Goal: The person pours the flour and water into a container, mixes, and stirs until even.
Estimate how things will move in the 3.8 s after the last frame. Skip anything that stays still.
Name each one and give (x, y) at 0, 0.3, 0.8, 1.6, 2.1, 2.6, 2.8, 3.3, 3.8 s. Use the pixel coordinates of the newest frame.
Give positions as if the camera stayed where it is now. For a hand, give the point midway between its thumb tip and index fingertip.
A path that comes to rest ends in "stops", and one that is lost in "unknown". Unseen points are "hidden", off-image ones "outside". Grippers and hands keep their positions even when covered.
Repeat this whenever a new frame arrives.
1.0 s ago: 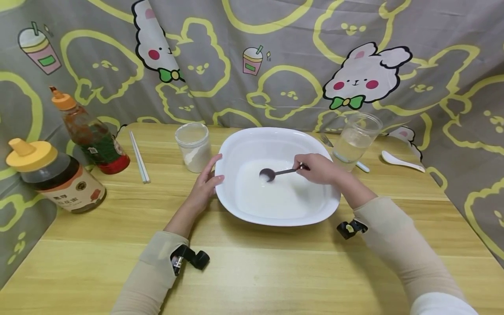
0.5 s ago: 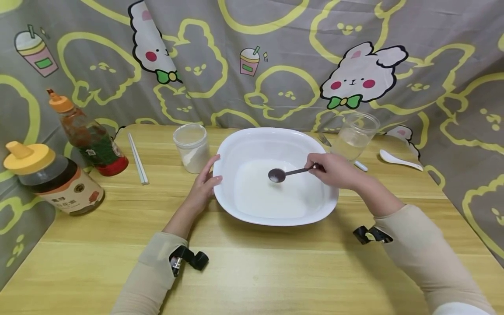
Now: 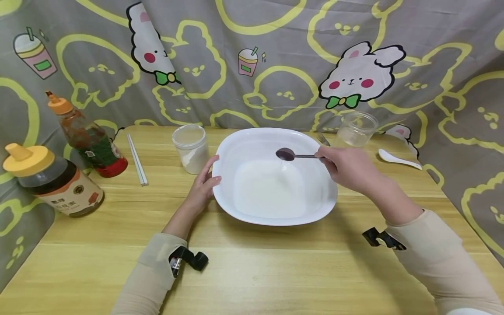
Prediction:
dark brown long-handled spoon: (303, 156) (306, 146) (335, 134) (377, 174) (367, 191) (361, 193) stops
right hand: (322, 161) (326, 154) (364, 146) (400, 189) (389, 202) (381, 205) (378, 205) stops

